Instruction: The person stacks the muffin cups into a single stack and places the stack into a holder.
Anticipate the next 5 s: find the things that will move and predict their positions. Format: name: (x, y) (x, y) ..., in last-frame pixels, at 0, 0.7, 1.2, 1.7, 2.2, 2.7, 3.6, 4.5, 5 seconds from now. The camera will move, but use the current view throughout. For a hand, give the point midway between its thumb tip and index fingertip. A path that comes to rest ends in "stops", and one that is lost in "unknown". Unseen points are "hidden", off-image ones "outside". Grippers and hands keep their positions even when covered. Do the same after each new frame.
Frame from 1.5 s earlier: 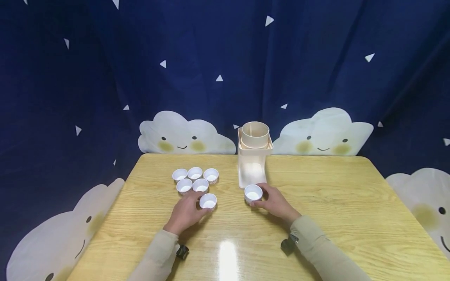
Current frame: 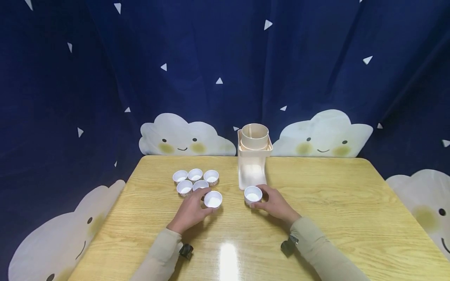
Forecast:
white muffin cup: (213, 200) (222, 193) (233, 188) (237, 189) (241, 189) (247, 186) (252, 189) stops
left hand: (215, 200) (224, 193) (234, 189) (238, 188) (243, 189) (248, 185) (254, 188) stops

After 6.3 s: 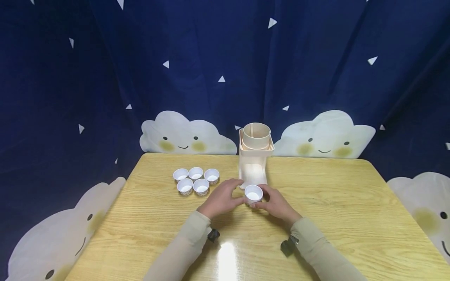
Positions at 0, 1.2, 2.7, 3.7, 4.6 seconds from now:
left hand: (247, 190) (208, 187) (186, 186) stops

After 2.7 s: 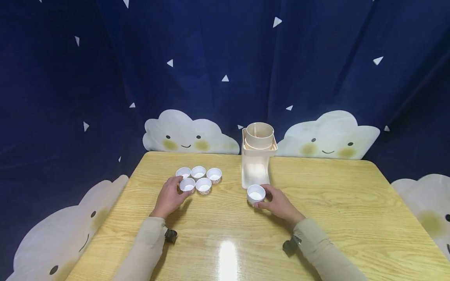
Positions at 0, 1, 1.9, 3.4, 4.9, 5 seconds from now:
white muffin cup: (187, 186) (187, 185) (186, 186) (209, 179) (248, 183) (250, 184)
left hand: (189, 184) (188, 183) (187, 185) (210, 177) (249, 181) (251, 182)

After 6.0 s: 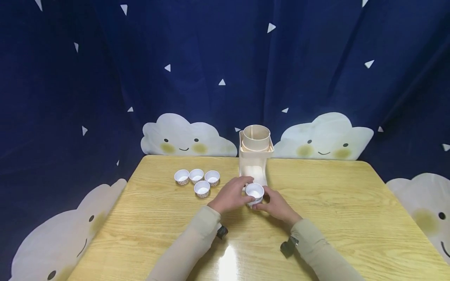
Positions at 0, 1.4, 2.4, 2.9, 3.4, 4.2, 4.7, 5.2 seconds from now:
left hand: (256, 188) (249, 186) (224, 188) (205, 185) (204, 188) stops

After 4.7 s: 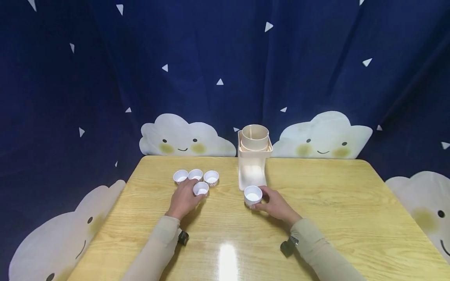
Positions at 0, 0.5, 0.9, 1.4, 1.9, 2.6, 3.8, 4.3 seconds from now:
white muffin cup: (201, 189) (202, 191) (207, 191) (214, 189) (221, 184) (236, 183) (253, 190) (253, 192)
left hand: (204, 190) (205, 190) (210, 189) (216, 188) (223, 182) (238, 180) (256, 187) (255, 188)

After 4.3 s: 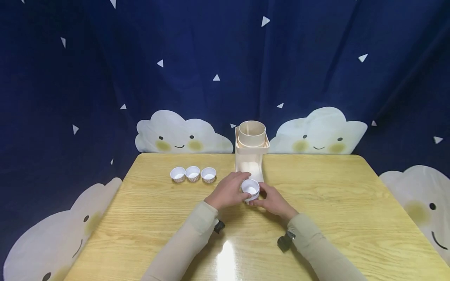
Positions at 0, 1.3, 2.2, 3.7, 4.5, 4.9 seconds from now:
left hand: (252, 184) (248, 184) (235, 183) (181, 159) (178, 171) (179, 172)

